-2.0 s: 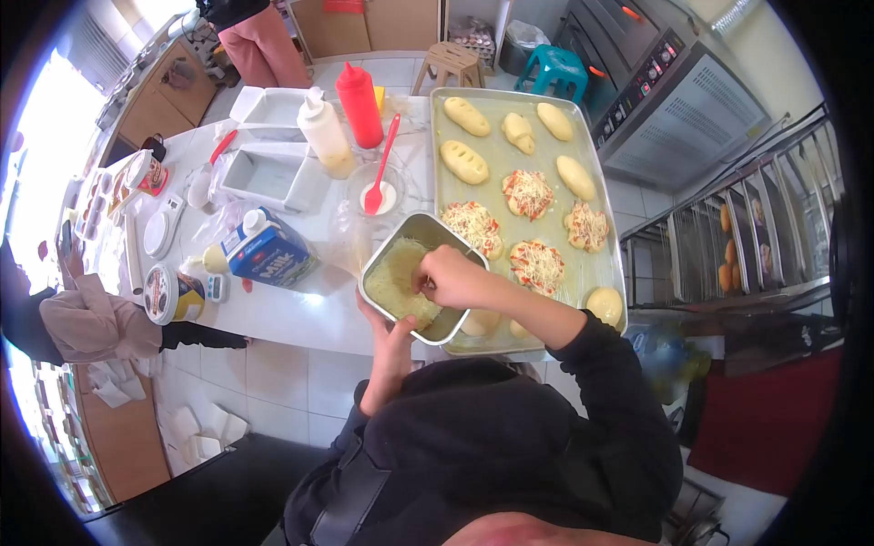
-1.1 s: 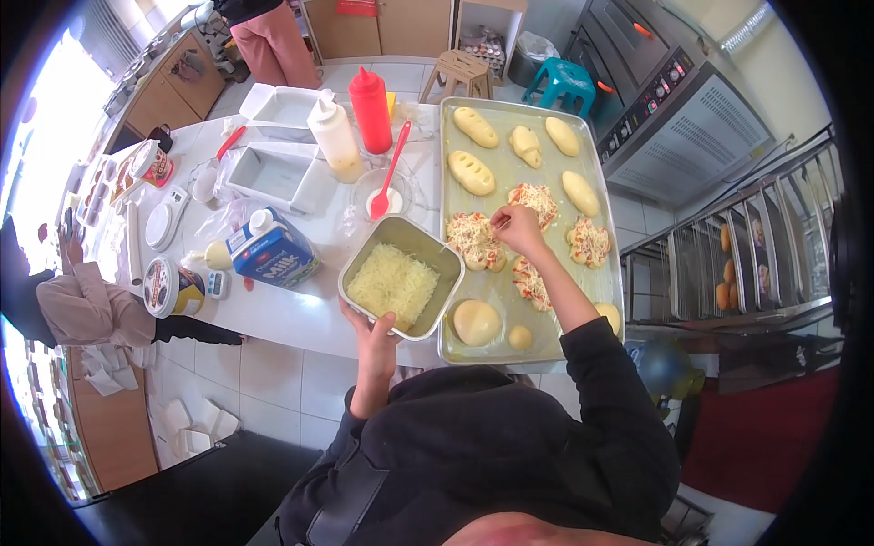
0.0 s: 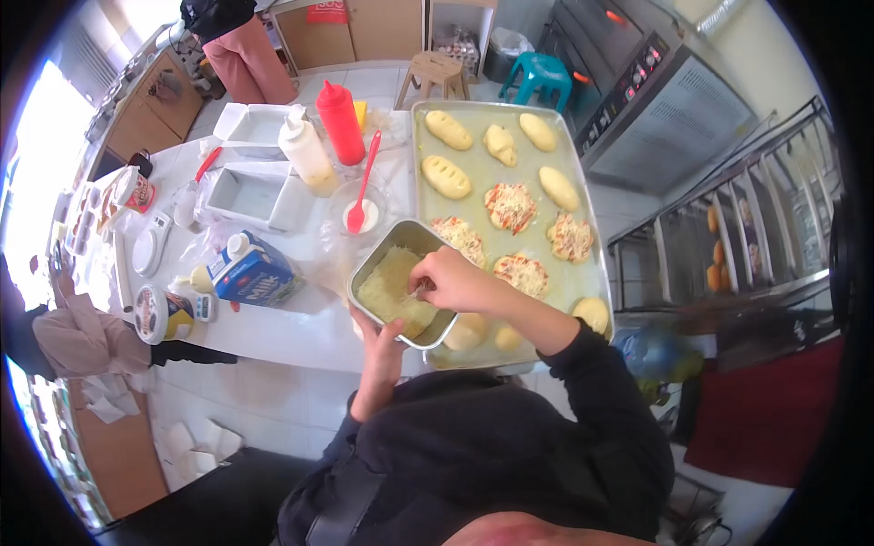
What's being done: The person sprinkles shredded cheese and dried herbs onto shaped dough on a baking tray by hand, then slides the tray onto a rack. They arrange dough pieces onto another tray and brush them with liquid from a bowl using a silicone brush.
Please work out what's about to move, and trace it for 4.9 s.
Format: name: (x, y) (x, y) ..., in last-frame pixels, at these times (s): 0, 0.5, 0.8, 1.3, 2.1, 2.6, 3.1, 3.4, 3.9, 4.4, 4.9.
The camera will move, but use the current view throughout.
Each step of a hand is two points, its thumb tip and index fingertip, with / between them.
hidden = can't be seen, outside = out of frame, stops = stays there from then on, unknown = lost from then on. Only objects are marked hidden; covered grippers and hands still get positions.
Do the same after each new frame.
square metal tin of shredded cheese: (403, 284) (399, 277) (397, 278) (385, 276) (322, 370) (300, 362) (301, 343) stops
clear jar of dried herbs: (188, 207) (188, 207) (188, 207) (188, 207) (188, 207) (188, 207) (188, 207) (188, 207) (185, 199) (204, 333) (338, 383)
translucent round jar lid: (184, 203) (184, 203) (184, 203) (184, 203) (184, 203) (184, 203) (184, 203) (184, 203) (183, 194) (189, 335) (333, 369)
left hand: (399, 323)/(358, 290) (387, 317)/(348, 289) (385, 318)/(345, 290) (374, 317)/(336, 288) (321, 406)/(310, 375) (301, 395)/(305, 372) (259, 371)/(258, 362) (183, 274)/(150, 268) (199, 201)/(172, 194) (222, 369)/(161, 314) (330, 417)/(334, 348)
right hand: (424, 296)/(411, 285) (518, 204)/(515, 198) (520, 205)/(517, 198) (522, 189)/(518, 182) (374, 389)/(360, 377) (378, 315)/(368, 315) (365, 295)/(363, 287) (361, 296)/(350, 273) (397, 297)/(398, 277) (300, 325)/(295, 286) (345, 372)/(338, 331)

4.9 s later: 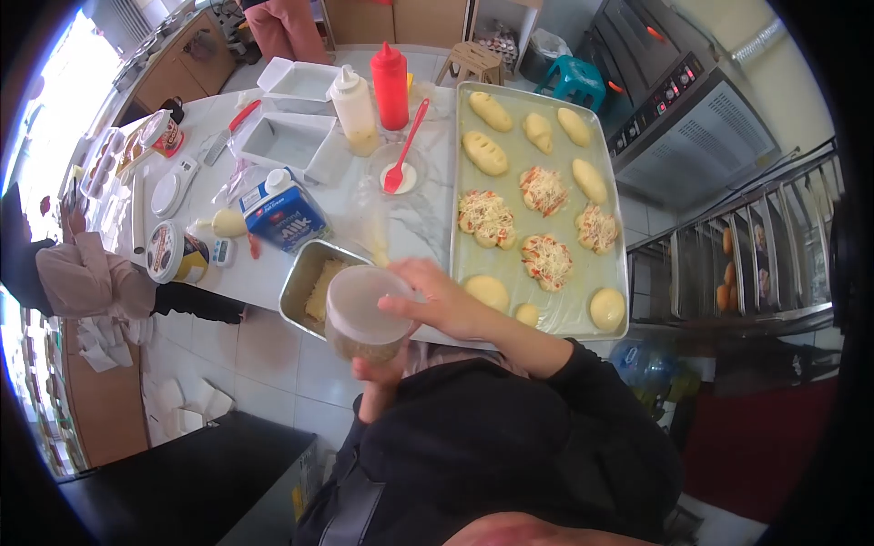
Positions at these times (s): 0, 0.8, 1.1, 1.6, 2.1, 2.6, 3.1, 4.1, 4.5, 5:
clear jar of dried herbs: (366, 328) (378, 320) (394, 304) (424, 303) (423, 302) (423, 301) (424, 293) (413, 289) stops
translucent round jar lid: (370, 304) (407, 241) stops
left hand: (354, 361)/(364, 294) (347, 313)/(398, 286) (343, 307)/(395, 272) (383, 298)/(429, 270) (379, 294)/(431, 277) (378, 293)/(426, 269) (378, 284)/(428, 263) (365, 283)/(415, 257) (365, 283)/(413, 257) (362, 285)/(408, 258)
right hand: (386, 305)/(377, 270) (424, 274)/(399, 227) (427, 251)/(405, 217) (439, 308)/(429, 300) (432, 300)/(426, 296) (522, 230)/(520, 229) (513, 209)/(512, 206) (494, 211)/(492, 205) (562, 177)/(560, 174) (559, 173)/(556, 171)

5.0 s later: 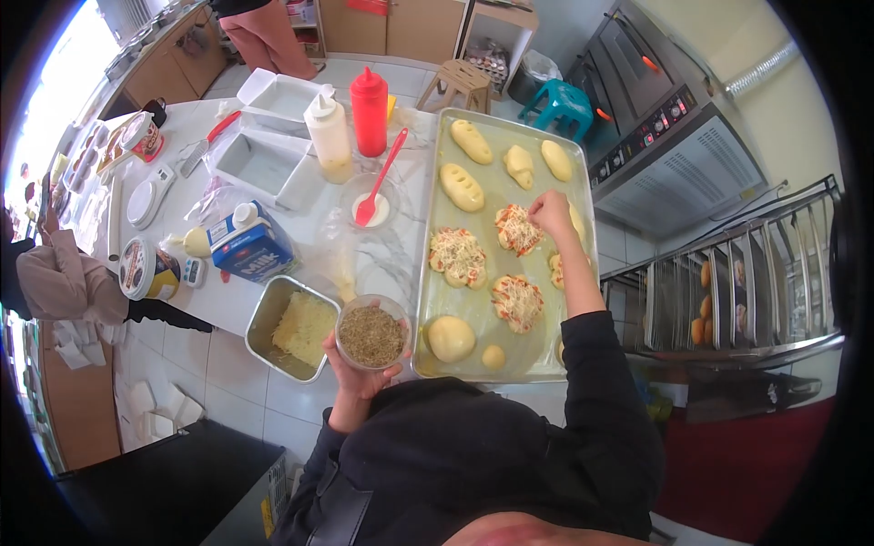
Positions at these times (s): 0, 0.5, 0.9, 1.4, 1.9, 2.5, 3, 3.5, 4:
clear jar of dried herbs: (373, 333) (377, 332) (412, 329) (409, 339) (406, 336) (401, 332) stops
left hand: (326, 330)/(374, 303) (330, 328)/(381, 302) (362, 314)/(416, 298) (366, 324)/(417, 313) (361, 324)/(414, 306) (355, 320)/(408, 302) stops
right hand: (537, 213)/(534, 210) (535, 216)/(535, 212) (438, 334)/(431, 317) (425, 351)/(418, 343) (537, 304)/(536, 299) (538, 299)/(538, 294) (591, 266)/(590, 260) stops

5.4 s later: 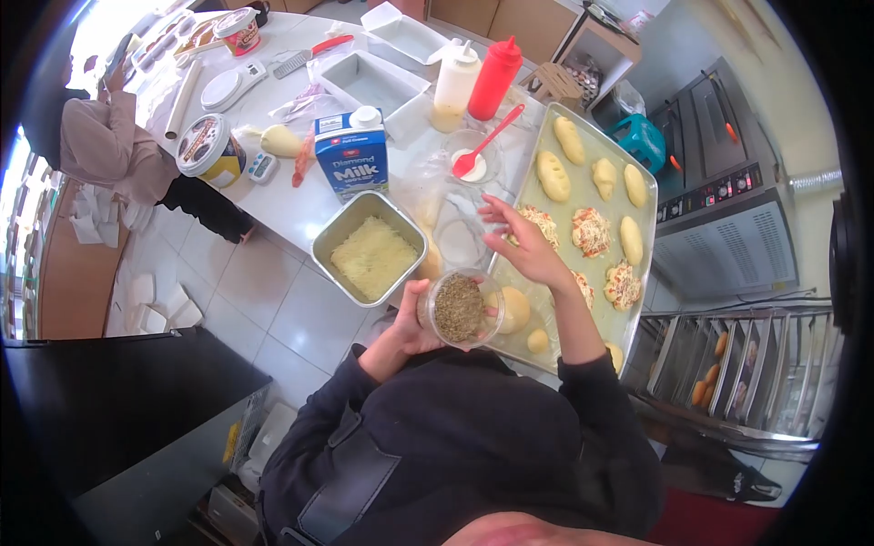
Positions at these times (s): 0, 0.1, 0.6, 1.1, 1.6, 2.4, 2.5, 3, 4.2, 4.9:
clear jar of dried herbs: (459, 308) (450, 308) (449, 292) (441, 301) (437, 288) (463, 208) (463, 212) (487, 213) stops
translucent round jar lid: (462, 242) (462, 242) (494, 274) (457, 293) (466, 283) (461, 200) (461, 204) (489, 207) stops
left hand: (421, 274)/(479, 279) (413, 275)/(474, 280) (420, 264)/(466, 270) (426, 259)/(471, 284) (414, 267)/(451, 269) (445, 309)/(457, 312) (451, 296)/(459, 299) outside unknown
right hand: (485, 245)/(489, 196) (474, 226)/(477, 200) (486, 284)/(495, 270) (432, 322)/(434, 272) (435, 300)/(453, 259) (451, 232)/(478, 182) (449, 237)/(481, 186) (651, 414)/(684, 402) (652, 453)/(668, 447) (680, 433)/(693, 427)

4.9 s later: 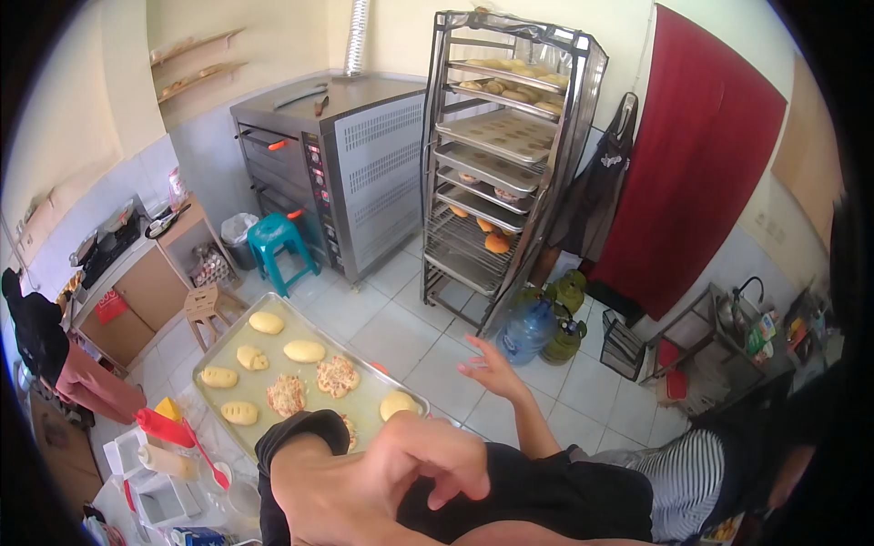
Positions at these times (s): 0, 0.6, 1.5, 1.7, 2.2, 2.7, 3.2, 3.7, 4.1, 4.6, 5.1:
baking tray with topped and shaped buns: (300, 382) (300, 382) (305, 411) (309, 409) (332, 410) (342, 335) (420, 182) (426, 166) (445, 150) (491, 124) (483, 112)
left hand: outside (351, 456)/(349, 457) (395, 459)/(392, 476) (391, 475)/(380, 481) (365, 510)/(354, 507) (352, 463)/(344, 464) (380, 245)/(375, 240) (384, 197)/(384, 196) (387, 174)/(390, 174) (462, 131)/(462, 132) (479, 118)/(468, 127)
right hand: (460, 370)/(469, 338) (449, 373)/(452, 359) (329, 342)/(333, 342) (352, 349)/(354, 349) (392, 364)/(380, 364) (434, 289)/(424, 286) (519, 160)/(511, 154) (510, 160)/(503, 156) (530, 141)/(516, 141) (530, 239)/(521, 228) (487, 225)/(480, 214)

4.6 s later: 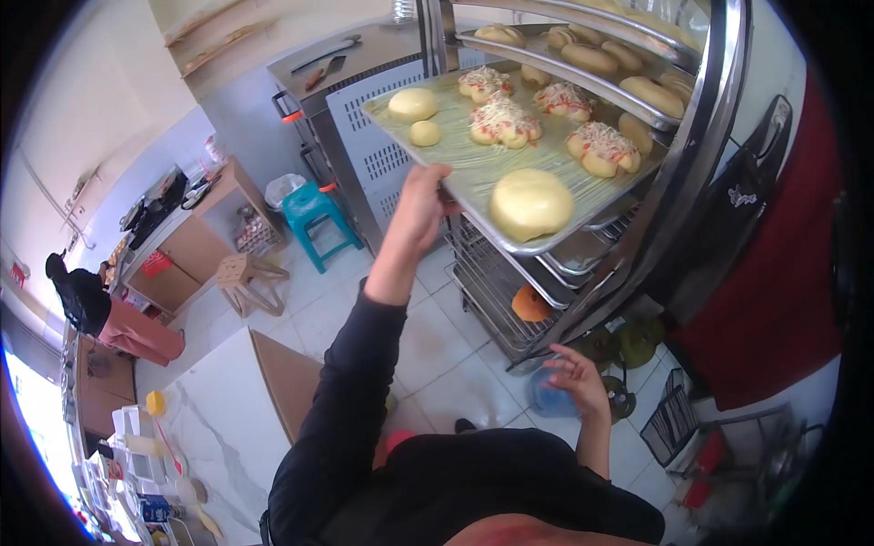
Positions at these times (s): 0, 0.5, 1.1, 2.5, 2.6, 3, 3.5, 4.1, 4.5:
baking tray with topped and shaped buns: (535, 136) (480, 106) (420, 82) hidden hidden (384, 157) (384, 157) hidden hidden
left hand: (445, 164)/(455, 159) (495, 129)/(489, 137) (299, 163)/(311, 156) (216, 353)/(206, 373) (211, 351)/(201, 371) (211, 356)/(201, 373) (201, 360)/(206, 375) (207, 331)/(207, 340) (311, 330)/(321, 331)
right hand: (552, 381)/(553, 346) (488, 336)/(491, 303) (552, 150)/(543, 149) (191, 276)/(198, 289) (191, 299)/(198, 309) (200, 333)/(202, 344) (248, 365)/(255, 371) (280, 388)/(279, 390) (264, 356)/(266, 361)

